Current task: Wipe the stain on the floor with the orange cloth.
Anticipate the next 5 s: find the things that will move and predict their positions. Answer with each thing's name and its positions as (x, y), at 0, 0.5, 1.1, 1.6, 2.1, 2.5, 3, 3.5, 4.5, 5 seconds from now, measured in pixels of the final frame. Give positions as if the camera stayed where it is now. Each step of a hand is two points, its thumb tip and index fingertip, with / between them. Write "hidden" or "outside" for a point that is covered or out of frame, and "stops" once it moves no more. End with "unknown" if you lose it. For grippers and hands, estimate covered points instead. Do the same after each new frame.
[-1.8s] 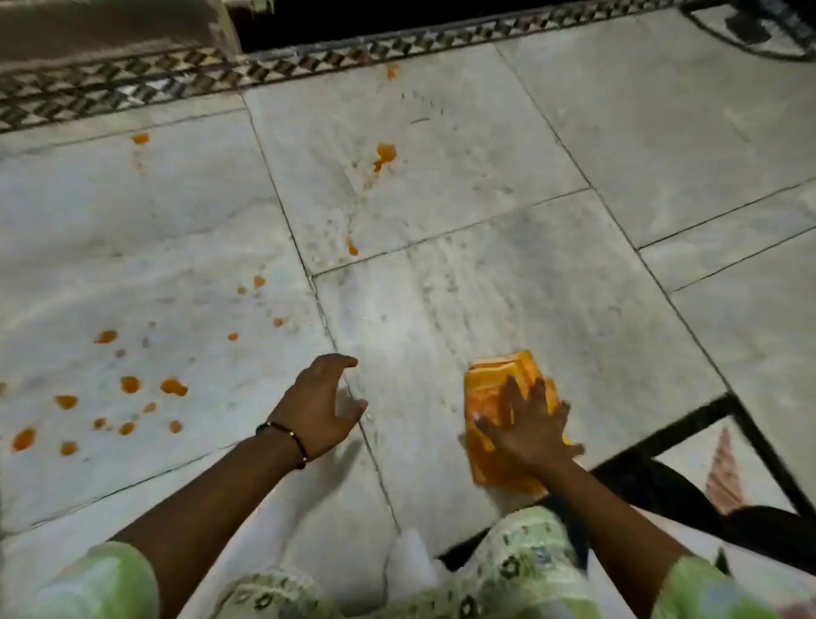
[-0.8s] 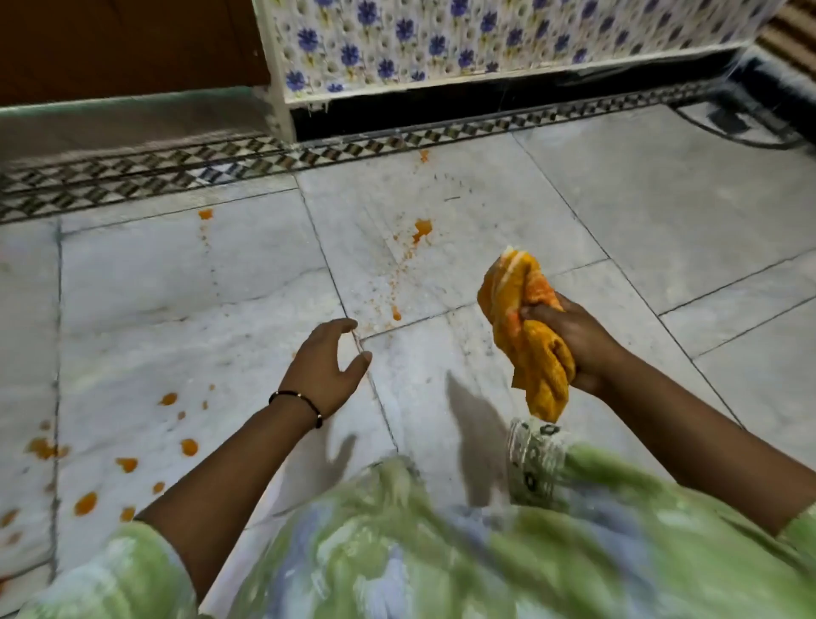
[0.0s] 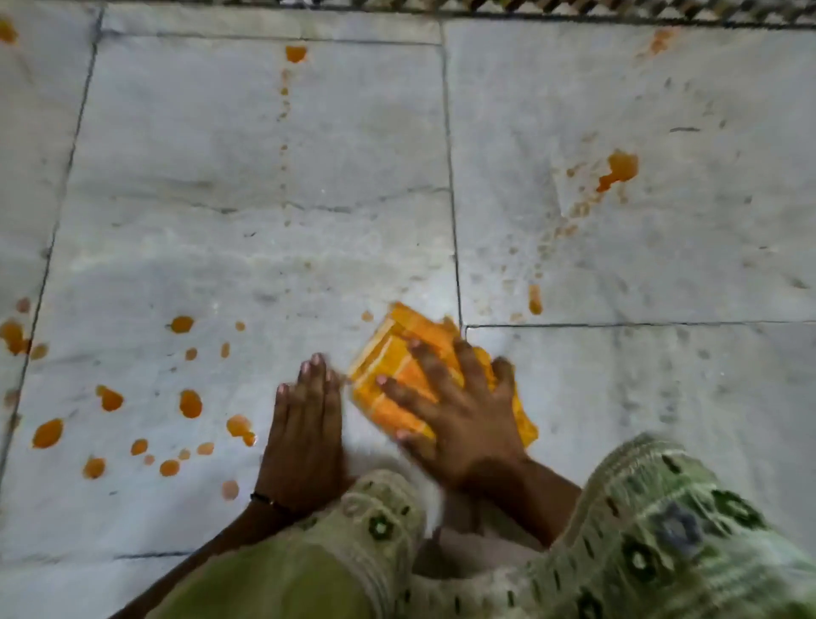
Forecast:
orange cloth: (433, 383) (503, 357) (475, 340) (488, 335) (449, 370) (434, 362) (432, 353) (425, 348) (380, 365) (340, 375)
left hand: (351, 414)/(330, 384) (389, 466)/(330, 376) (391, 460)/(333, 369) (386, 471)/(335, 362) (351, 486)/(322, 407) (332, 502)/(311, 420) (331, 501)/(311, 421) (325, 508)/(277, 429) (254, 536)/(193, 469) (238, 562)/(189, 487)
right hand: (395, 432)/(385, 374) (463, 379)/(451, 326) (421, 354)/(418, 297) (439, 353)/(419, 304) (404, 385)/(385, 336) (391, 382)/(369, 339) (379, 355)/(367, 315) (365, 343)/(354, 301) (314, 367)/(301, 318) (270, 390)/(251, 339)

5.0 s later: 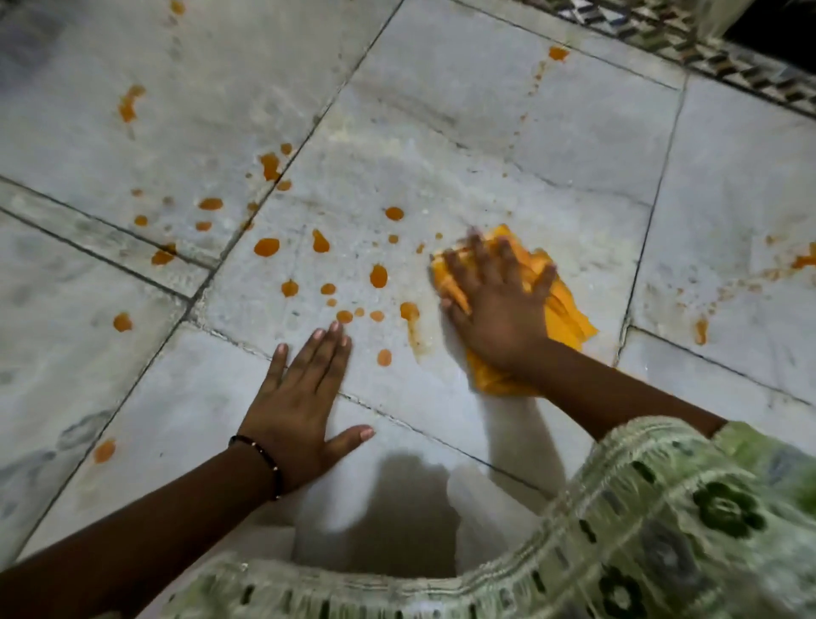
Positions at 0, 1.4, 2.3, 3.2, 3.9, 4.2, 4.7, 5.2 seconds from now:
orange cloth: (510, 310) (477, 298) (546, 294) (517, 362) (494, 292) (503, 348) (490, 307) (485, 297)
left hand: (370, 418)/(344, 341) (372, 419)/(329, 345) (372, 425)/(331, 342) (372, 420)/(330, 340) (373, 420)/(329, 340) (372, 419)/(329, 340) (365, 413)/(326, 334) (363, 411)/(316, 325)
right hand: (445, 295)/(446, 247) (416, 301)/(398, 260) (486, 291)/(494, 237) (476, 413)/(440, 371) (434, 305)/(416, 265) (460, 394)/(430, 359) (448, 353)/(421, 316) (443, 341)/(418, 302)

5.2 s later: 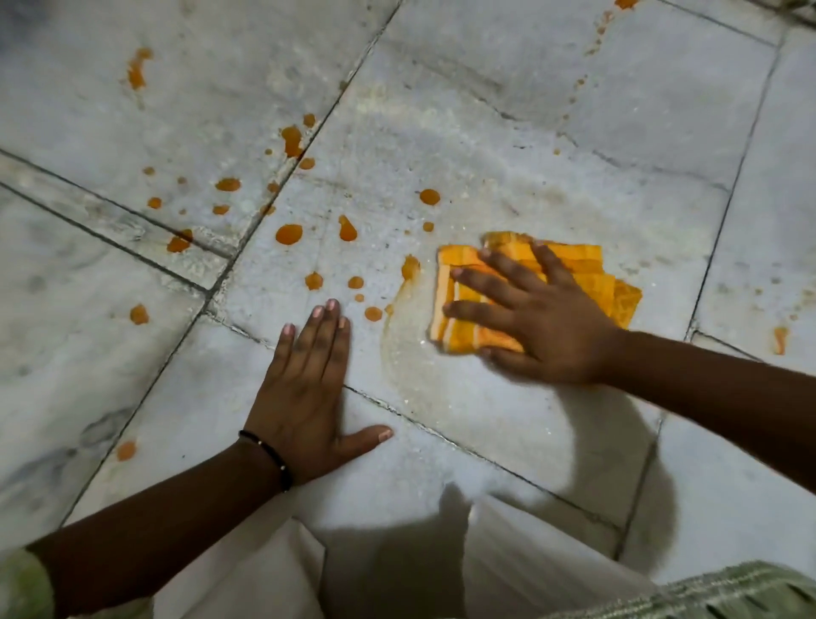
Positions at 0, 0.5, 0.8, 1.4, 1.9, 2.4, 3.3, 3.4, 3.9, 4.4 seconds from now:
orange cloth: (532, 296) (528, 341) (564, 253) (492, 266) (460, 295) (464, 275) (466, 297) (494, 277) (466, 275) (436, 288)
left hand: (393, 419)/(342, 321) (393, 419)/(342, 323) (392, 420)/(342, 323) (393, 420)/(344, 321) (394, 417)/(343, 321) (393, 417)/(341, 321) (390, 414)/(318, 321) (382, 417)/(301, 329) (361, 424)/(292, 335) (361, 421)/(292, 334)
right hand: (481, 344)/(454, 298) (488, 393)/(457, 330) (496, 258)/(503, 195) (420, 282)/(414, 222) (401, 323)/(381, 269) (406, 300)/(385, 245) (419, 340)/(379, 291) (447, 320)/(410, 269) (411, 302)/(381, 253) (364, 290)/(367, 236)

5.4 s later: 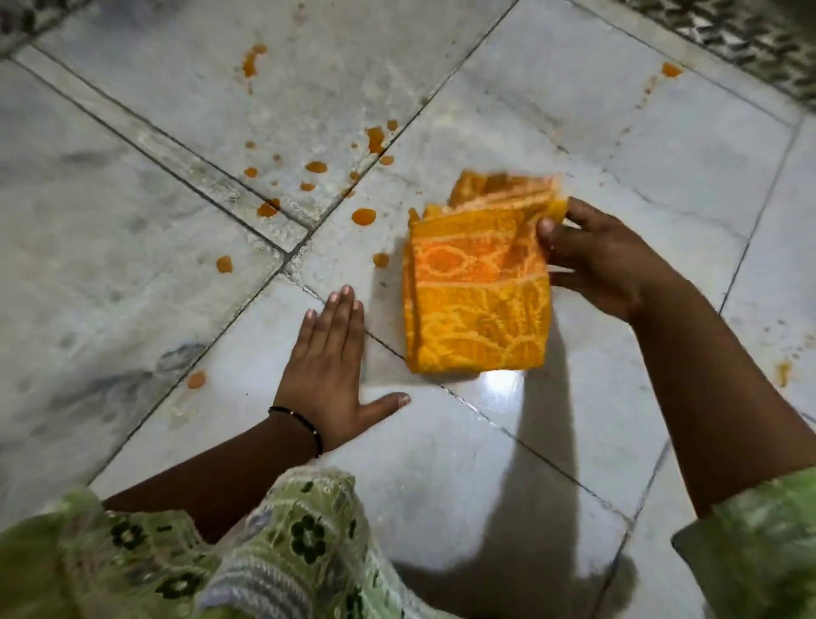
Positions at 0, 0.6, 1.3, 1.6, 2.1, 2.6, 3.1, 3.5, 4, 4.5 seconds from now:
orange cloth: (481, 278) (449, 315) (421, 223) (457, 281) (476, 286) (432, 285) (414, 322) (390, 316) (410, 315) (319, 372)
left hand: (408, 388)/(355, 303) (378, 368)/(332, 298) (379, 366)/(308, 294) (378, 365)/(307, 293) (372, 384)/(307, 279) (326, 395)/(320, 285) (285, 428)/(283, 355) (324, 422)/(319, 349) (320, 415)/(315, 343) (193, 415)/(134, 347)
right hand: (526, 228)/(520, 211) (409, 326)/(416, 267) (364, 211)/(396, 167) (411, 284)/(416, 224) (434, 306)/(427, 246) (401, 331)/(372, 275) (363, 344)/(366, 287) (339, 324)/(347, 265) (362, 327)/(362, 270) (271, 408)/(256, 346)

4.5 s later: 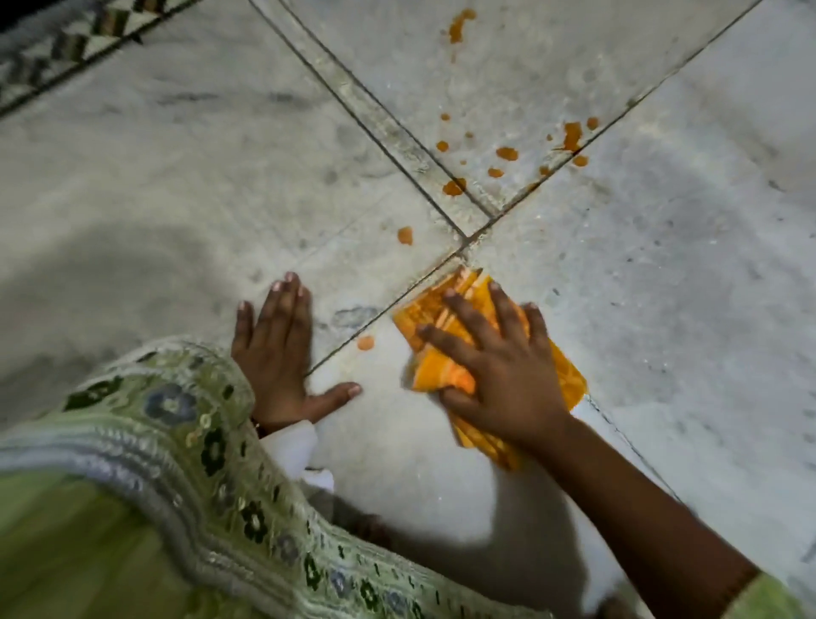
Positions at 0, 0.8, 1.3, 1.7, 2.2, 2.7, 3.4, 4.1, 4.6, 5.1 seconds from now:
orange cloth: (485, 365) (461, 353) (508, 306) (504, 259) (464, 226) (478, 226) (547, 247) (552, 188) (562, 165) (617, 155)
left hand: (363, 376)/(308, 295) (368, 376)/(310, 299) (372, 377)/(312, 290) (413, 309)/(360, 208) (415, 307)/(360, 210) (416, 307)/(359, 214) (412, 303)/(347, 215) (465, 237)/(413, 152) (463, 231)/(402, 160) (460, 235)/(402, 158)
right hand: (432, 388)/(423, 323) (421, 387)/(395, 336) (459, 312)/(449, 259) (458, 263)/(448, 212) (405, 223)/(406, 177) (422, 231)/(416, 184) (498, 256)/(492, 201) (493, 173)/(516, 125) (508, 143)/(543, 102) (574, 118)/(619, 99)

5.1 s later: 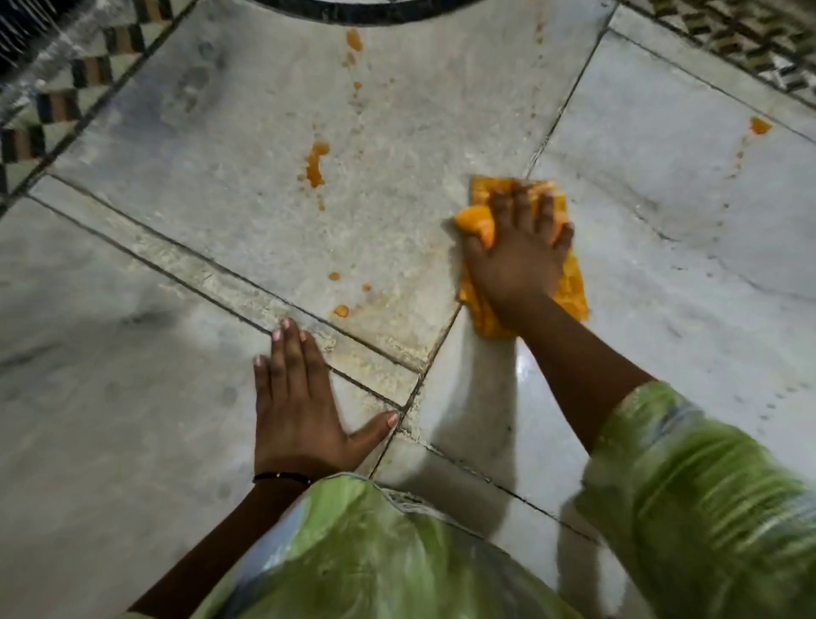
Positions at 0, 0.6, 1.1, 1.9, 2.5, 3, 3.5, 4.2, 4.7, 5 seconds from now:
orange cloth: (519, 255) (456, 312) (413, 330) (378, 313) (382, 341) (504, 267) (543, 230) (365, 200) (368, 199) (355, 156)
left hand: (394, 408)/(302, 334) (392, 409)/(302, 340) (394, 408)/(304, 335) (394, 408)/(302, 330) (397, 411)/(306, 333) (395, 412)/(305, 331) (379, 330)/(296, 283) (362, 288)/(278, 253) (317, 239)/(247, 189) (317, 239)/(248, 185)
right hand: (466, 234)/(501, 193) (408, 330)/(404, 266) (374, 366)/(353, 301) (324, 337)/(312, 277) (359, 318)/(338, 288) (489, 222)/(502, 188) (483, 207)/(513, 161) (317, 224)/(293, 186) (327, 230)/(297, 195) (296, 169)/(280, 131)

